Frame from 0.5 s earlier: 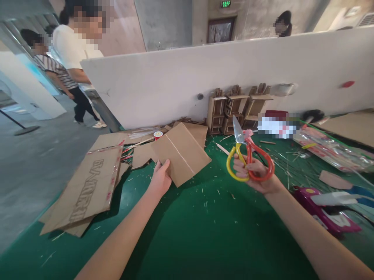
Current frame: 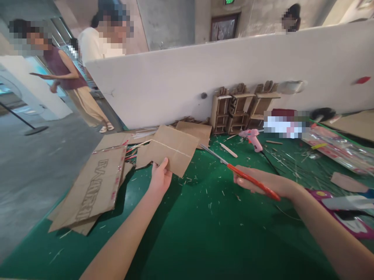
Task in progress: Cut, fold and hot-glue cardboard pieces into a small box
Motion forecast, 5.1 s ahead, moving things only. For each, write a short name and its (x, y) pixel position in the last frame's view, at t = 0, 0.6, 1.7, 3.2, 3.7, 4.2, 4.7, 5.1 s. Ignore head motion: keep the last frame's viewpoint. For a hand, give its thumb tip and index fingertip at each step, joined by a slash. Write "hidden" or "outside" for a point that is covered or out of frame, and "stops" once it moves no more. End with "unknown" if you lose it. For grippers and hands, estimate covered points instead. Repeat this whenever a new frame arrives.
square cardboard piece with a white line: (172, 150) (166, 147) (176, 149) (179, 148) (182, 147) (183, 148) (183, 148) (185, 149)
scissors with red and yellow handles: (243, 162) (231, 173) (226, 173) (226, 175) stops
left hand: (167, 158)/(162, 154) (165, 156)/(161, 151) (171, 159)/(167, 154) (175, 160)/(170, 155) (178, 161)/(172, 160) (178, 161)/(172, 160) (179, 162)/(174, 160) (181, 163)/(175, 162)

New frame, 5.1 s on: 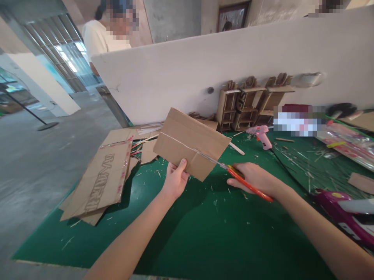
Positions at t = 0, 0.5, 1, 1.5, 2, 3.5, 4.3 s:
scissors with red and yellow handles: (234, 173) (232, 173) (229, 172) stops
left hand: (186, 158)/(180, 158) (187, 158)/(181, 156) (188, 159)/(182, 157) (184, 157)/(181, 154) (178, 153)/(177, 149) stops
right hand: (225, 181)/(240, 180) (224, 185)/(240, 185) (221, 174)/(234, 177) (220, 177)/(234, 177) (225, 179)/(226, 171) (219, 177)/(232, 176) (219, 176)/(236, 180)

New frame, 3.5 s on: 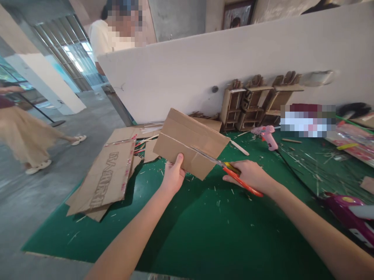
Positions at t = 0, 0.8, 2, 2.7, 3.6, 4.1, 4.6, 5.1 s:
square cardboard piece with a white line: (191, 145) (191, 142) (192, 143) (195, 147) (214, 151) (216, 192) (178, 141) (173, 139)
scissors with red and yellow handles: (229, 171) (230, 172) (229, 176) (232, 174) (253, 155) (250, 159) (249, 156) (246, 161)
left hand: (182, 154)/(180, 149) (182, 153)/(180, 148) (182, 154)/(180, 148) (165, 145)/(161, 142) (190, 158)/(188, 161) (189, 178)/(195, 170) (184, 159)/(180, 151) (180, 154)/(175, 152)
right hand: (222, 177)/(236, 177) (223, 176)/(239, 181) (232, 179)/(226, 172) (226, 177)/(229, 168) (236, 156)/(229, 146) (236, 166)/(228, 158) (241, 159)/(236, 154) unknown

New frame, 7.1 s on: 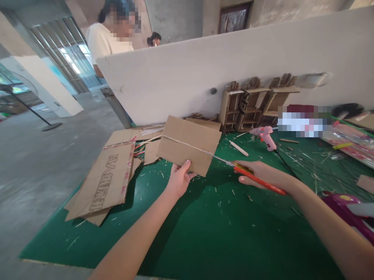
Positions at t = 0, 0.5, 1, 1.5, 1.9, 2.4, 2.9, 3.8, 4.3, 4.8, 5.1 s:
square cardboard piece with a white line: (189, 145) (189, 147) (189, 145) (189, 144) (189, 144) (188, 144) (190, 142) (196, 144) (197, 145) stops
left hand: (191, 161)/(186, 157) (191, 161)/(186, 158) (191, 161)/(185, 158) (191, 162)/(186, 159) (192, 162)/(186, 160) (191, 161)/(186, 159) (192, 160)/(187, 158) (198, 165)/(198, 160) (198, 165)/(197, 160) (191, 159)/(187, 155) (192, 160)/(190, 157)
right hand: (237, 179)/(230, 165) (239, 180)/(231, 165) (236, 180)/(231, 168) (232, 179)/(231, 172) (232, 175)/(234, 174) (232, 172)/(239, 175) (232, 175)/(235, 166) (229, 178)/(233, 173) (228, 177)/(238, 177) stops

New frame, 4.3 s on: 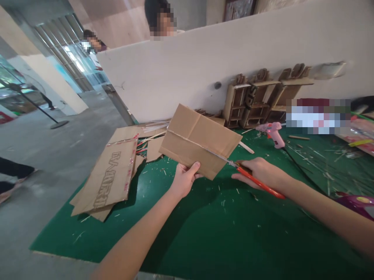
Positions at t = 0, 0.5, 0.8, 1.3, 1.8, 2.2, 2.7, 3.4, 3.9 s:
square cardboard piece with a white line: (199, 142) (197, 143) (198, 145) (200, 148) (201, 147) (203, 149) (202, 146) (199, 148) (201, 151)
left hand: (200, 163)/(200, 158) (193, 157)/(189, 153) (194, 158)/(193, 155) (195, 159)/(189, 159) (196, 160)/(195, 158) (197, 161)/(195, 159) (197, 159)/(193, 155) (191, 158)/(183, 148) (193, 159)/(185, 150)
right hand: (232, 176)/(242, 176) (231, 179)/(241, 176) (231, 178)/(242, 177) (231, 176)/(242, 178) (234, 182)/(241, 177) (234, 178)/(244, 178) (233, 180)/(234, 169) (240, 185)/(251, 185) (238, 184)/(252, 186)

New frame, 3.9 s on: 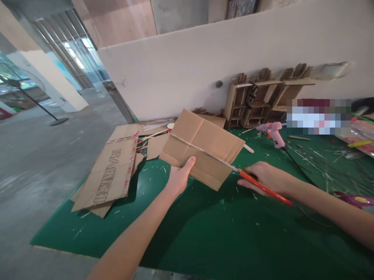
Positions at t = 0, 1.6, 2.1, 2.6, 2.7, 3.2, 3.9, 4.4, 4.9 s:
square cardboard piece with a white line: (202, 149) (186, 143) (201, 192) (218, 151) (220, 144) (211, 153) (184, 140) (186, 145) hidden
scissors with red and yellow handles: (248, 177) (266, 169) (248, 158) (273, 157) (276, 160) (261, 165) (251, 174) stops
left hand: (193, 157)/(185, 148) (175, 147)/(171, 139) (200, 180)/(208, 170) (186, 152)/(166, 132) (193, 161)/(184, 151) (204, 163)/(202, 158) (182, 153)/(179, 152) (182, 153)/(178, 152) unknown
right hand: (237, 183)/(252, 185) (257, 170)/(249, 178) (233, 172)/(233, 170) (242, 164)/(240, 160) (243, 164)/(241, 160) (232, 174)/(231, 172) (250, 182)/(252, 195) (247, 181)/(251, 197) (248, 179)/(258, 198)

